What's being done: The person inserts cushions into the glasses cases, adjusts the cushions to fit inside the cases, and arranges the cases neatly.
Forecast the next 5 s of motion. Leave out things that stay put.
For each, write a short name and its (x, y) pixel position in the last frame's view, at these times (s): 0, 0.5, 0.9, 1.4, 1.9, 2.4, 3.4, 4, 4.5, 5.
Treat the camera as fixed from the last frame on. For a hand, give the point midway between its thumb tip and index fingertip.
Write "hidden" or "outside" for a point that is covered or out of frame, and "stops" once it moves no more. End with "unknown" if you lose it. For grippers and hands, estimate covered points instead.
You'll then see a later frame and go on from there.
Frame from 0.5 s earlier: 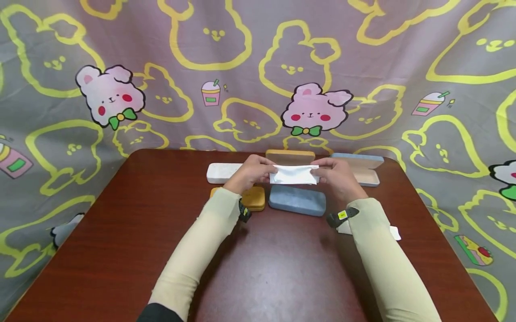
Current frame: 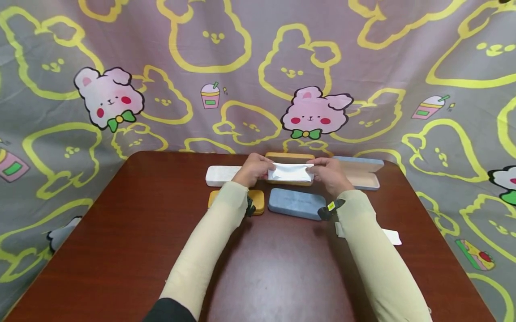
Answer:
yellow glasses case: (290, 163) (290, 163) (290, 163) (290, 163) (290, 163) (290, 163) (293, 168) (292, 172) stops
left hand: (276, 167) (274, 169) (273, 169) (273, 169) (272, 169) (262, 165) (269, 160) (268, 169) (271, 167) (299, 176)
right hand: (307, 168) (304, 170) (304, 170) (306, 169) (307, 169) (316, 169) (313, 166) (314, 174) (318, 174) (329, 178)

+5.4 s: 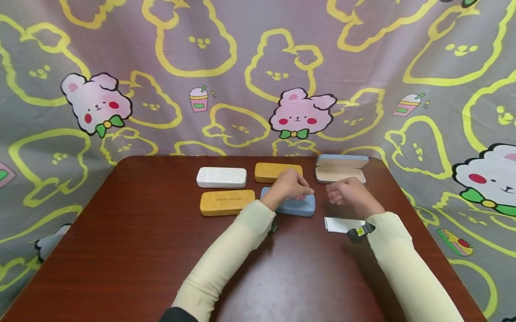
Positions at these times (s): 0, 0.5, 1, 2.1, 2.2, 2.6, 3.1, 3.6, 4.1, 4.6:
narrow folded white cloth: (344, 225) (344, 225) (358, 225) (365, 224) (368, 221) (373, 214) (362, 190) (357, 176) (351, 171) (346, 171)
left hand: (311, 193) (331, 213) (335, 225) (334, 219) (336, 218) (345, 207) (336, 186) (332, 175) (328, 170) (323, 171)
right hand: (328, 189) (348, 202) (375, 218) (383, 228) (385, 226) (388, 214) (381, 192) (376, 177) (371, 172) (366, 172)

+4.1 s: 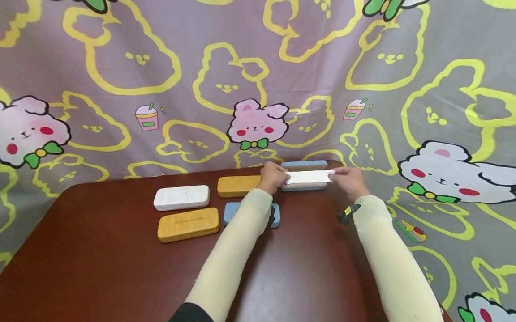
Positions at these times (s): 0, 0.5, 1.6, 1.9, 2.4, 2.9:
left hand: (289, 177) (285, 178) (282, 177) (282, 176) (276, 170) (280, 165)

